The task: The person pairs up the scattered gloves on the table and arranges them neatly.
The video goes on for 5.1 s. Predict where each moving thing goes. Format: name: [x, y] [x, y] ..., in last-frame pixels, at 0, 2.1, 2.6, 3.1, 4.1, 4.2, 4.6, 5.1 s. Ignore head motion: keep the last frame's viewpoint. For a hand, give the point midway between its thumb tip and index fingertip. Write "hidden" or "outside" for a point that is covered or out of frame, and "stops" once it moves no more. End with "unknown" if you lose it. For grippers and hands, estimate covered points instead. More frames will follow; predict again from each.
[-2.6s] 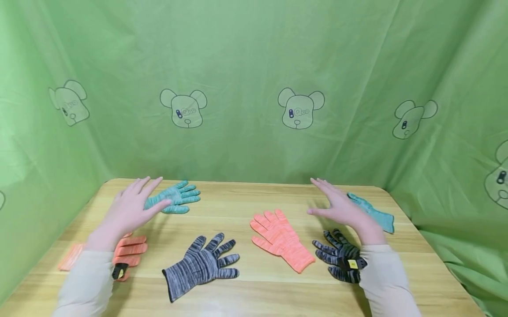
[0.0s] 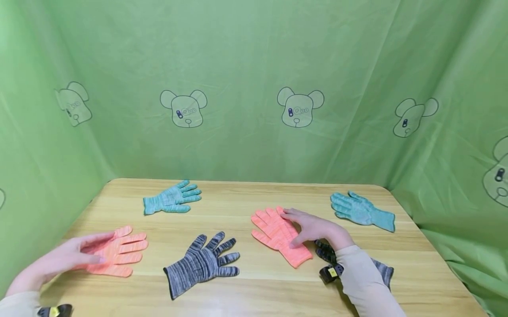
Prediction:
orange knit glove: [107, 253] [109, 251] [109, 250] [109, 249] [118, 236] [120, 234] [128, 224] [138, 216]
orange knit glove: [280, 236] [284, 217] hidden hidden [284, 215] stops
left hand: [138, 239] [124, 249] [120, 247] [120, 246] [128, 232] [130, 229] [139, 221] [149, 211]
right hand: [297, 227] [302, 213] unknown

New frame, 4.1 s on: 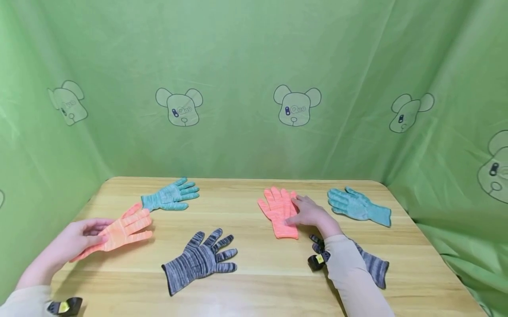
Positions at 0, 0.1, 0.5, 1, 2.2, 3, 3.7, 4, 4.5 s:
orange knit glove: [116, 234] [117, 232] [125, 222] [135, 213] [167, 193] [191, 186] [214, 184] [221, 182] [232, 180]
left hand: [127, 230] [128, 227] [137, 219] [147, 209] [177, 190] [202, 184] [224, 181] [230, 180] [240, 178]

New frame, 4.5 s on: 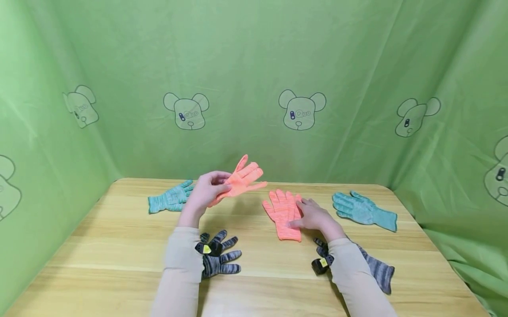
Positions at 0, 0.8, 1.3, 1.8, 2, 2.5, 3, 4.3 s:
orange knit glove: [237, 182] [249, 182] [253, 182] [256, 183] [259, 184] [265, 188] [268, 190] [271, 192]
left hand: [245, 181] [256, 181] [260, 181] [263, 181] [265, 183] [271, 186] [274, 188] [277, 189]
right hand: [304, 211] [303, 211] [302, 198] [302, 182] [298, 179] [291, 183] stops

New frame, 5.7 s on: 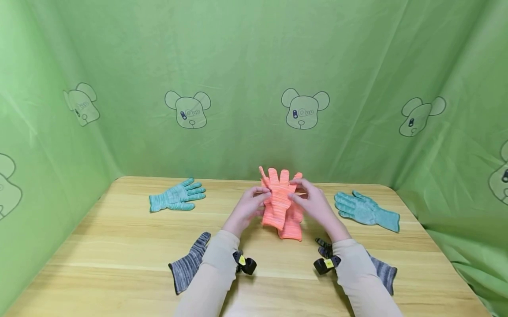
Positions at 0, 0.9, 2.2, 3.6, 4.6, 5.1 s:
orange knit glove: [279, 195] [285, 201] [288, 208] stops
left hand: [283, 192] [286, 196] [288, 202] [287, 205] stops
right hand: [301, 188] [307, 190] [310, 195] [310, 200] [310, 208] [309, 209]

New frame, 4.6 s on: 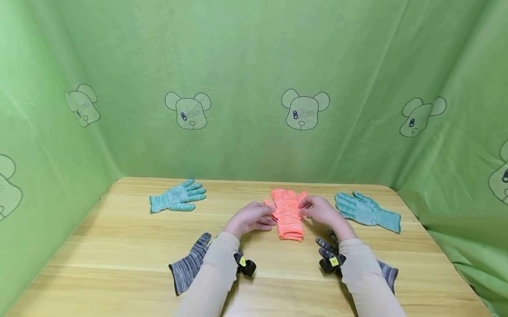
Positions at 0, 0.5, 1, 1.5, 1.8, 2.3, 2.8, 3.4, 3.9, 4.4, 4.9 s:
left hand: [288, 210] [287, 209] [289, 212] [290, 216] [289, 217] [287, 212] [289, 198] [289, 195] [290, 199] [290, 201] [286, 203]
right hand: [311, 209] [310, 210] [311, 213] [309, 217] [310, 219] [310, 219] [311, 213] [308, 191] [300, 196] [298, 198] [301, 200]

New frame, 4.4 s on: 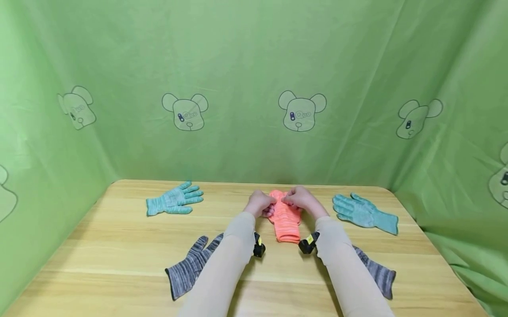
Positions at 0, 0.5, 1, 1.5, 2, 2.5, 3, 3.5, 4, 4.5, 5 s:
left hand: [288, 203] [284, 205] [285, 204] [285, 204] [284, 206] [286, 205] [287, 204] [287, 210] [285, 213] [277, 207] [280, 209]
right hand: [296, 200] [299, 202] [300, 202] [301, 202] [303, 202] [307, 201] [310, 200] [309, 202] [310, 204] stops

